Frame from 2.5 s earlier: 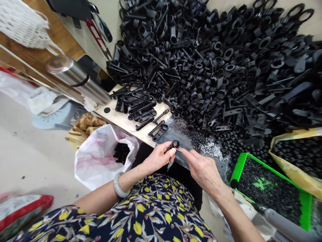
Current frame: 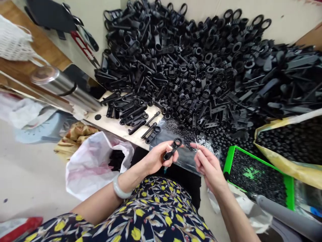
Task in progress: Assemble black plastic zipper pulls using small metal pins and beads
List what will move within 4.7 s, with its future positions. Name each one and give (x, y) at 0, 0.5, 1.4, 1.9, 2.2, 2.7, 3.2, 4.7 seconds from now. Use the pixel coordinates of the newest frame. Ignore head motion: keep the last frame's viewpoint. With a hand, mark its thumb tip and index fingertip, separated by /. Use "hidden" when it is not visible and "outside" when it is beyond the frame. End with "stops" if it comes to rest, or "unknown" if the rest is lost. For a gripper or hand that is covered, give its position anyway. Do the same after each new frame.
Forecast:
thin metal pin tool: (196, 144) (167, 129) (169, 129) (162, 124) (163, 121) (163, 125) (164, 129) (165, 151)
black plastic zipper pull: (172, 149) (161, 146) (152, 111) stops
black plastic zipper pull: (149, 130) (149, 130) (151, 130) (153, 133) (152, 132) (155, 137) (149, 139) (161, 159)
left hand: (174, 150)/(183, 148) (164, 143)/(166, 148) (146, 134)/(149, 133) (150, 139)/(153, 139) (148, 136)/(146, 129) (153, 142)/(153, 144) (150, 140)/(152, 140) (172, 162)/(171, 160)
right hand: (196, 150)/(190, 144) (167, 136)/(165, 137) (168, 132)/(168, 131) (158, 127)/(160, 129) (159, 126)/(159, 125) (167, 138)/(166, 134) (160, 136)/(162, 137) (167, 153)/(161, 152)

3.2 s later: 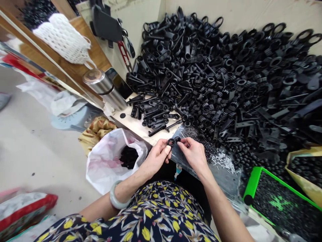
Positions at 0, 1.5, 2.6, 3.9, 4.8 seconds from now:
thin metal pin tool: (183, 136) (185, 159) (190, 143) (186, 138) (189, 144)
black plastic zipper pull: (170, 145) (180, 167) (172, 141) (170, 139) (174, 147)
left hand: (173, 146)/(172, 146) (193, 173)/(189, 170) (182, 145)/(179, 147) (181, 138)/(172, 145) (188, 150)/(181, 152)
right hand: (179, 142)/(180, 144) (187, 162)/(180, 159) (192, 145)/(189, 145) (187, 141)/(187, 141) (195, 147)/(192, 145)

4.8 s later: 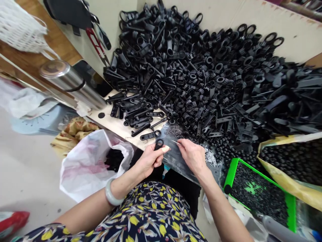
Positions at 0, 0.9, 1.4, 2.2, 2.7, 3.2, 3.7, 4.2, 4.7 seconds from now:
thin metal pin tool: (175, 142) (174, 152) (174, 152) (176, 154) (176, 153) (176, 153) (175, 156) (178, 154) (183, 160)
black plastic zipper pull: (158, 146) (161, 148) (162, 149) (163, 150) (164, 150) (163, 151) (163, 152) (165, 152) (168, 155)
left hand: (172, 148)/(166, 150) (174, 150)/(168, 152) (175, 151)/(169, 155) (176, 152)/(172, 155) (177, 151)/(172, 154) (174, 152)/(168, 158) (175, 153)/(169, 159) (177, 153)/(174, 158) (178, 164)/(175, 156)
right hand: (180, 144)/(178, 143) (177, 152)/(174, 152) (176, 153)/(173, 153) (177, 155)/(174, 153) (177, 154)/(177, 153) (176, 157)/(175, 153) (178, 158)/(175, 157) (180, 156)/(178, 154) (181, 157)/(179, 156)

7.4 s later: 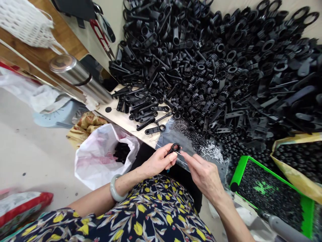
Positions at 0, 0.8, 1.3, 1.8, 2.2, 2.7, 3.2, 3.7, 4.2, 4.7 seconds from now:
thin metal pin tool: (179, 153) (176, 156) (184, 139) (161, 131) (164, 134) (175, 148) (175, 157) (171, 157) (185, 132) (180, 134)
black plastic zipper pull: (174, 149) (172, 150) (154, 112) (154, 106) (156, 109) (165, 110) (163, 107) (166, 111) stops
black plastic zipper pull: (155, 130) (155, 130) (155, 130) (152, 130) (154, 134) (167, 148) (168, 154) (168, 146) (171, 135) (165, 134)
left hand: (180, 154)/(180, 152) (173, 155)/(176, 149) (156, 115)/(158, 109) (158, 108)/(160, 97) (160, 116)/(159, 101) (164, 114)/(168, 104) (165, 112)/(165, 99) (172, 154)/(177, 146) (173, 137)/(172, 138) (174, 138)/(171, 140)
right hand: (190, 161)/(180, 153) (184, 163)/(175, 156) (188, 148)/(184, 146) (162, 131)/(161, 124) (166, 135)/(165, 130) (177, 148)/(174, 141) (176, 155)/(175, 147) (174, 155)/(173, 143) (188, 135)/(187, 136) (184, 137)/(182, 138)

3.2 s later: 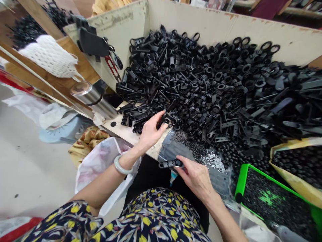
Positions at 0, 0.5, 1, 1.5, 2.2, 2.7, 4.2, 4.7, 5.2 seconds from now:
thin metal pin tool: (177, 167) (174, 168) (185, 142) (180, 145) (180, 155) (183, 156) (186, 153) (187, 147) (199, 159)
black plastic zipper pull: (170, 163) (170, 156) (172, 146) (166, 145) (166, 153) (166, 154) (172, 157) (177, 149) (172, 151)
left hand: (166, 125)/(165, 113) (174, 165)/(179, 156) (174, 148)/(174, 149) (175, 149)/(172, 151) (181, 153)/(176, 159) (183, 154)/(178, 159) (184, 159)/(177, 162) (186, 154)/(182, 155) (176, 154)/(178, 145)
right hand: (178, 166)/(177, 158) (176, 165)/(174, 154) (188, 145)/(188, 146) (184, 147)/(183, 148) (181, 156)/(181, 156) (184, 158)/(184, 158) (186, 156)/(184, 154) (188, 149)/(185, 143) (201, 162)/(198, 157)

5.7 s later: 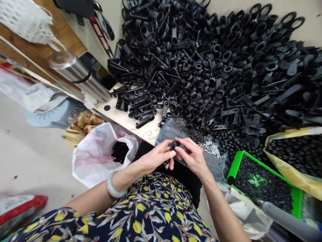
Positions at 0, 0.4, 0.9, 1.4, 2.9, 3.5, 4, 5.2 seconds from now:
thin metal pin tool: (178, 141) (177, 142) (176, 143) (176, 142) (191, 141) (182, 141) (182, 143) (185, 144)
black plastic zipper pull: (172, 149) (172, 151) (173, 152) (172, 152) (174, 132) (171, 138) (170, 139) (173, 141)
left hand: (178, 153)/(179, 147) (181, 152)/(180, 149) (183, 153)/(182, 152) (182, 153)/(181, 155) (179, 133)/(176, 135) (185, 140)/(180, 143) (184, 140)/(178, 143) (185, 143)/(181, 147)
right hand: (177, 148)/(174, 140) (179, 149)/(174, 140) (180, 149)/(173, 140) (180, 150)/(173, 141) (190, 141)/(188, 142) (185, 142)/(184, 142) (184, 143)/(183, 144) (186, 147)/(184, 144)

